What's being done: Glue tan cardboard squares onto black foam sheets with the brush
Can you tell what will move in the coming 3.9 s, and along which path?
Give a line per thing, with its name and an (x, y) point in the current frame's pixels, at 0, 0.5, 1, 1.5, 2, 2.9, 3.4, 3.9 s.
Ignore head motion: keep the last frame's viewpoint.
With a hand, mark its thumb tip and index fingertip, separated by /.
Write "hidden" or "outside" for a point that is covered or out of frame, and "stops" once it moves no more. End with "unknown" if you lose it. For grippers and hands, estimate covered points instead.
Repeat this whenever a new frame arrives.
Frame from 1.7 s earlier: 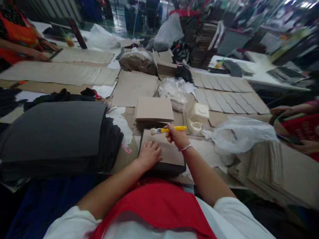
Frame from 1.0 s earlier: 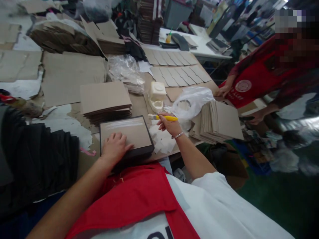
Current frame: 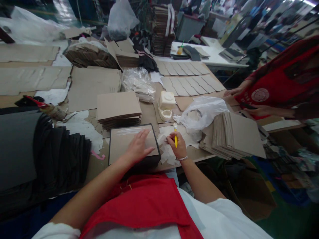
yellow glue brush: (176, 137) (162, 132) (153, 127) (153, 126) (143, 132) (127, 150) (152, 140) (169, 133)
white fabric strip: (168, 143) (146, 146) (130, 129) (131, 129) (129, 130) (125, 136) stops
black foam sheet: (17, 147) (17, 147) (17, 147) (17, 147) (17, 147) outside (122, 143) (125, 143)
left hand: (153, 147)/(150, 130) (149, 147)/(147, 149) (115, 131)/(113, 135) (116, 130)/(113, 136) (133, 146)/(129, 134) (59, 177)/(60, 168) (130, 164)/(136, 157) (136, 158)/(139, 153)
right hand: (167, 137)/(170, 135) (153, 133)/(157, 131) (148, 126)/(149, 124) (147, 126)/(149, 123) (143, 139)/(138, 136) (115, 155)/(116, 151) (146, 143)/(146, 141) (162, 135)/(163, 131)

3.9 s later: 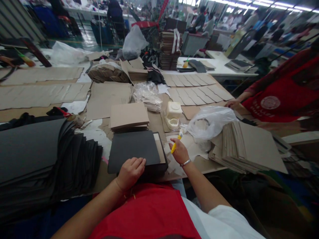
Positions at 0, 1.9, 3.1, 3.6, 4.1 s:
yellow glue brush: (176, 142) (186, 117) (151, 98) (159, 103) (148, 115)
black foam sheet: (134, 150) (142, 154) stops
tan cardboard square: (129, 114) (129, 114) (129, 114) (130, 114) (122, 100)
left hand: (144, 166)/(147, 161) (140, 129)/(138, 121) (139, 125)/(137, 120) (135, 123)/(133, 120) (120, 110)/(121, 110)
right hand: (169, 144)/(170, 140) (182, 113)/(183, 116) (146, 99)/(146, 101) (156, 101)/(156, 101) (145, 117)/(145, 115)

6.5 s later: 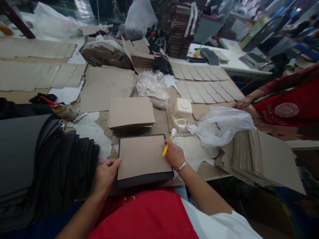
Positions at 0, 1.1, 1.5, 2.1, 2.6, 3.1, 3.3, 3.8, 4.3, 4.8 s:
yellow glue brush: (168, 144) (173, 140) (164, 137) (174, 139) (179, 154) (183, 158) (192, 157) (175, 151) (171, 144) (166, 151)
white fabric strip: hidden hidden hidden hidden hidden (176, 158) (179, 165) (153, 174) (149, 162) (149, 162)
left hand: (120, 159)/(120, 164) (130, 163)/(136, 159) (148, 171)/(143, 156) (147, 171)/(144, 156) (147, 170)/(144, 157) (147, 170)/(144, 157) (159, 170)/(156, 152) (161, 169)/(158, 170) (138, 166)/(136, 171) (141, 164)/(138, 169)
right hand: (164, 146)/(164, 144) (165, 144)/(172, 138) (166, 130)/(160, 133) (166, 137)/(168, 139) (175, 156)/(174, 153) (177, 157)/(178, 155) (181, 158)/(184, 154) (164, 154)/(169, 148) (169, 143)/(168, 145) (158, 160)/(161, 154)

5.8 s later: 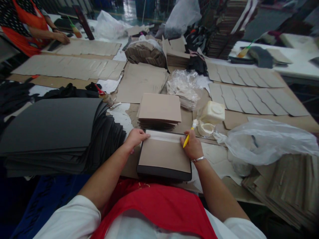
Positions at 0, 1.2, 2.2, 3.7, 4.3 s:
yellow glue brush: (190, 134) (189, 144) (193, 151) (272, 144) (193, 136)
black foam sheet: (54, 125) (54, 125) (20, 137) (163, 156) (166, 155)
left hand: (151, 135)/(146, 138) (156, 153)/(152, 139) (91, 144)/(82, 134) (145, 163)/(142, 150) (161, 181)/(165, 163)
right hand: (182, 138)/(184, 133) (185, 148)/(181, 144) (183, 151)/(185, 145) (294, 142)/(272, 142) (190, 131)/(189, 132)

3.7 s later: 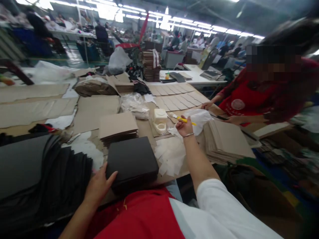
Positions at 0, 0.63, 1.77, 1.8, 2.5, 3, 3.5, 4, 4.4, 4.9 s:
yellow glue brush: (182, 119) (138, 131) (134, 106) (135, 106) (146, 113) (150, 126) (154, 144) (153, 146) stops
tan cardboard square: (118, 124) (118, 124) (118, 124) (118, 124) (116, 121) (121, 123) (131, 150) (131, 153) stops
left hand: (114, 172)/(109, 163) (133, 179)/(131, 163) (129, 131)/(125, 127) (128, 130)/(124, 126) (121, 125)/(120, 126) (114, 134)/(111, 131) (108, 157)/(109, 166) (111, 160)/(108, 171) stops
right hand: (189, 115)/(181, 119) (134, 128)/(136, 130) (130, 106)/(131, 110) (131, 106)/(132, 110) (143, 112)/(143, 112) (143, 126)/(146, 125) (148, 146)/(150, 145) (148, 148)/(149, 148) stops

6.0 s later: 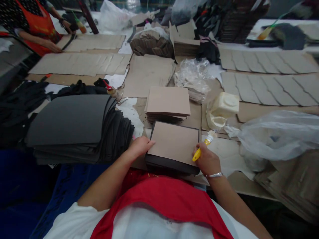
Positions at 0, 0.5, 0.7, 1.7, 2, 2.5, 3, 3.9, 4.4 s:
yellow glue brush: (202, 149) (218, 140) (189, 126) (235, 171) (205, 157) (206, 158) (233, 164) (205, 135) (203, 133)
white fabric strip: hidden hidden hidden hidden hidden hidden (215, 165) (177, 131) (177, 130)
left hand: (155, 141)/(149, 149) (167, 149)/(172, 144) (172, 154)/(174, 144) (172, 154)/(173, 145) (172, 154)/(174, 146) (172, 154)/(173, 146) (181, 157)/(183, 141) (162, 128)/(158, 132) (161, 126)/(156, 131)
right hand: (196, 150)/(198, 148) (206, 135)/(208, 130) (191, 117)/(183, 123) (227, 167)/(225, 163) (201, 158)/(202, 157) (200, 160)/(198, 157) (218, 160)/(223, 158) (197, 135)/(200, 131) (195, 133)/(199, 129)

